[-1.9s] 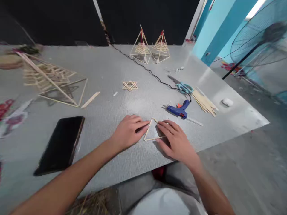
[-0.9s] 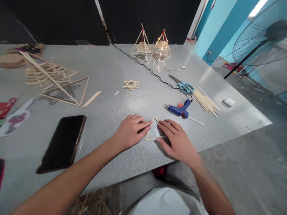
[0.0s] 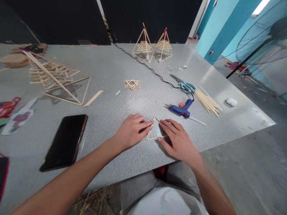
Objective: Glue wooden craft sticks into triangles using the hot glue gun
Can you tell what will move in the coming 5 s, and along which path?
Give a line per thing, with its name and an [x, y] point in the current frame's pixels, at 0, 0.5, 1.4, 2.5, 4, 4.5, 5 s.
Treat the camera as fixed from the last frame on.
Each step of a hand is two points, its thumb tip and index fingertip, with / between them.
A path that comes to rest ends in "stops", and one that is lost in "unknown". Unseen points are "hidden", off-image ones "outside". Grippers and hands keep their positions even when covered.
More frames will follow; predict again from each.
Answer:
thin wooden craft stick: [159, 122] [159, 122] [159, 122] [160, 122] [160, 122] [164, 126] [164, 126]
right hand: [158, 139]/[156, 124] [158, 139]/[156, 125] [158, 139]/[156, 124] [159, 138]/[157, 124] [160, 137]/[158, 123] [180, 125]/[174, 120] [182, 125]/[175, 123]

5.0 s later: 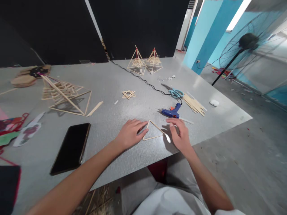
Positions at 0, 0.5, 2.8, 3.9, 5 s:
blue hot glue gun: [172, 113] [170, 114] [151, 99] [150, 100] [149, 101]
left hand: [148, 129]/[149, 123] [148, 129]/[149, 124] [148, 129]/[147, 124] [143, 126]/[147, 124] [166, 150]/[163, 131]
right hand: [171, 124]/[166, 123] [174, 120]/[168, 113] [148, 120]/[152, 98] stops

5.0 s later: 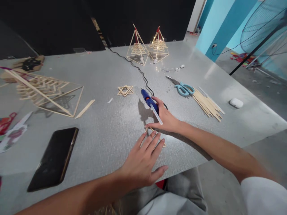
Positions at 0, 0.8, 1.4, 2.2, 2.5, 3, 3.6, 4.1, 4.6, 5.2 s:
blue hot glue gun: [148, 100] [149, 101] [150, 102] [159, 96] [167, 78] [162, 93] [164, 86] [159, 98] [155, 102] [155, 103]
left hand: [166, 168]/[164, 141] [166, 165]/[163, 141] [167, 166]/[163, 141] [168, 162]/[164, 139] [168, 162]/[164, 140] [168, 162]/[164, 140] [167, 164]/[164, 141] [166, 165]/[163, 142] stops
right hand: [144, 128]/[150, 97] [144, 128]/[149, 98] [146, 126]/[151, 99] [152, 108]/[160, 103] [161, 86]/[169, 90] [155, 103]/[167, 98] [163, 96]/[168, 86] [162, 105]/[160, 95] [159, 109]/[155, 97] [159, 108]/[155, 99]

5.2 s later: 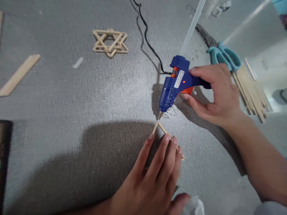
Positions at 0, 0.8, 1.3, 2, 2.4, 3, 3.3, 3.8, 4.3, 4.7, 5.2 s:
blue hot glue gun: [178, 82] [183, 69] [177, 83] [178, 75] [183, 78] stops
thin wooden craft stick: [154, 130] [154, 129] [154, 129] [154, 128] [154, 129] [155, 130] [154, 130] [153, 133] [152, 137] [152, 138] [155, 137]
thin wooden craft stick: [165, 133] [165, 131] [165, 131] [165, 131] [167, 134] [168, 135] [167, 135] [168, 134] [169, 135] [167, 136] [170, 138]
thin wooden craft stick: hidden hidden hidden hidden hidden hidden hidden hidden [203, 212] outside outside
left hand: [187, 194]/[180, 151] [188, 190]/[181, 150] [188, 192]/[181, 152] [186, 189]/[181, 150] [185, 186]/[181, 151] [186, 186]/[181, 152] [186, 185]/[181, 152] [184, 183]/[181, 151] [184, 184]/[182, 145] [180, 180]/[181, 144] [184, 182]/[180, 142]
right hand: [183, 94]/[185, 73] [189, 86]/[193, 64] [184, 95]/[186, 75] [182, 91]/[185, 71] [173, 116]/[169, 116] [163, 124]/[158, 123] [163, 124]/[158, 123] [163, 124]/[157, 123] [163, 125]/[156, 123] [164, 128]/[155, 129] [165, 129]/[156, 130]

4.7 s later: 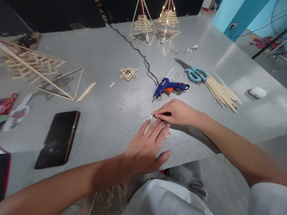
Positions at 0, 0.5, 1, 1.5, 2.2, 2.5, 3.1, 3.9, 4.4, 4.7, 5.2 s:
thin wooden craft stick: [149, 121] [151, 120] [152, 119] [149, 128] [146, 122] [146, 126] [147, 126] [147, 124] stops
thin wooden craft stick: [159, 121] [161, 122] [164, 128] [161, 126] [157, 118] [156, 119] [154, 117] [153, 117] stops
thin wooden craft stick: [167, 136] [167, 136] [167, 136] [167, 136] [167, 136] [156, 138] stops
left hand: [169, 150]/[168, 126] [170, 150]/[168, 125] [157, 132]/[166, 123] [151, 122]/[146, 123] [144, 125]/[140, 130] [145, 125]/[142, 129] [146, 124]/[143, 127] stops
right hand: [157, 116]/[152, 118] [157, 116]/[152, 119] [157, 116]/[152, 119] [157, 115]/[155, 114] [155, 118]/[160, 118] [151, 132]/[153, 112] [146, 146]/[148, 108] [147, 145]/[145, 110] stops

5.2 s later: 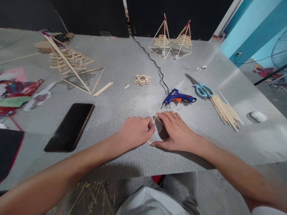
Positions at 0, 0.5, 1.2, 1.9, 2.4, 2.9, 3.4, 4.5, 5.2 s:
left hand: [151, 126]/[148, 129] [151, 126]/[148, 129] [151, 127]/[148, 129] [150, 127]/[147, 130] [150, 127]/[147, 129] [147, 128]/[147, 131] [151, 141]/[163, 135] [144, 152]/[170, 141] [148, 155]/[167, 144]
right hand: [151, 146]/[154, 116] [151, 146]/[154, 116] [151, 145]/[154, 118] [152, 146]/[154, 115] [152, 146]/[153, 117] [152, 145]/[153, 121] [154, 141]/[154, 123] stops

